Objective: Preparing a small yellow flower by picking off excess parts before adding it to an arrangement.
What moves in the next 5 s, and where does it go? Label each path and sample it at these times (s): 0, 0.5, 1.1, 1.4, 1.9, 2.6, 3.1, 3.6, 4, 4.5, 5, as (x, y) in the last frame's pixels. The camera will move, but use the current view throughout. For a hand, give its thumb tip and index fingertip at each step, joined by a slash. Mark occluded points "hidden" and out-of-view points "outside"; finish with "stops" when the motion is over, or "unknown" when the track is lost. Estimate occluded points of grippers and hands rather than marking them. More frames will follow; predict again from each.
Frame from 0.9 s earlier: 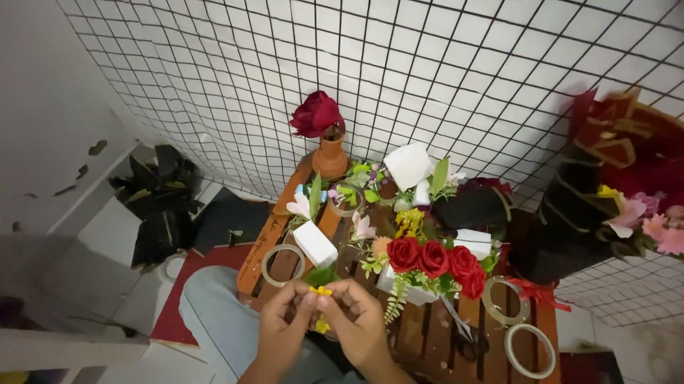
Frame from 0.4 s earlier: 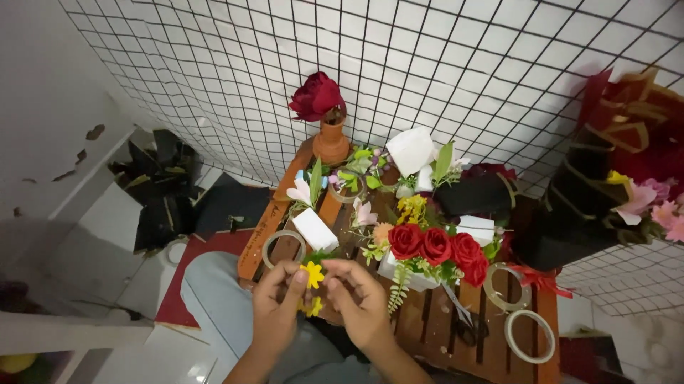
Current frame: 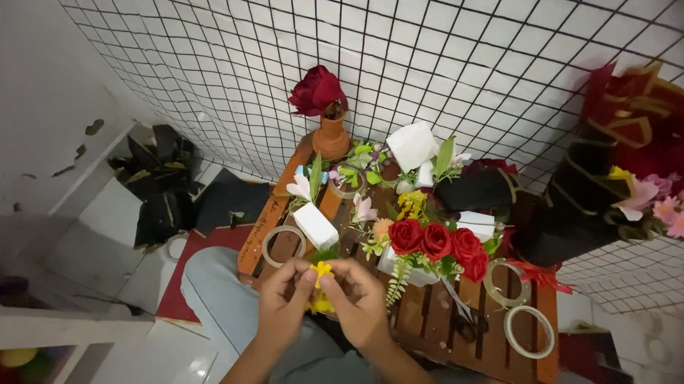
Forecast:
left hand: (312, 271)/(315, 286) (314, 269)/(318, 280) (312, 266)/(317, 281) (314, 267)/(317, 283) (328, 275)/(321, 279) (324, 275)/(321, 289) (317, 268)/(318, 283) (321, 267)/(324, 272) (314, 265)/(318, 268) (321, 266)/(326, 272) (314, 265)/(319, 267)
right hand: (325, 276)/(320, 269) (327, 276)/(322, 260) (328, 276)/(327, 263) (325, 276)/(324, 271) (335, 272)/(330, 280) (334, 271)/(330, 283) (330, 272)/(328, 264) (324, 279)/(325, 264) (330, 278)/(329, 264) (332, 271)/(331, 271) (337, 269)/(334, 266)

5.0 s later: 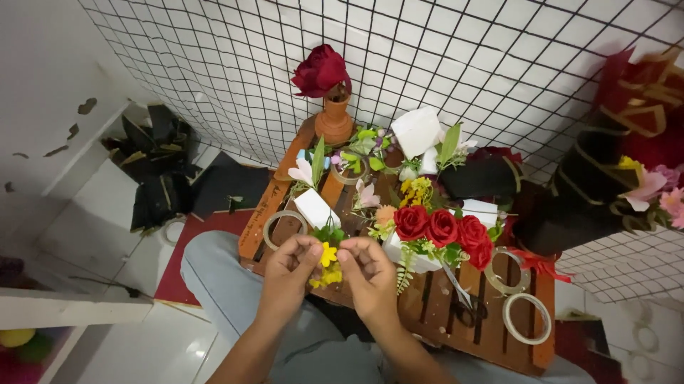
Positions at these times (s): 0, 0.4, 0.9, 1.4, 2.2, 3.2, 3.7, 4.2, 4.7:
right hand: (342, 252)/(339, 249) (329, 259)/(327, 254) (339, 253)/(335, 262) (331, 257)/(331, 257) (336, 257)/(332, 248) (336, 255)/(335, 243) (338, 257)/(338, 243) (334, 259)/(335, 243) (339, 256)/(334, 259)

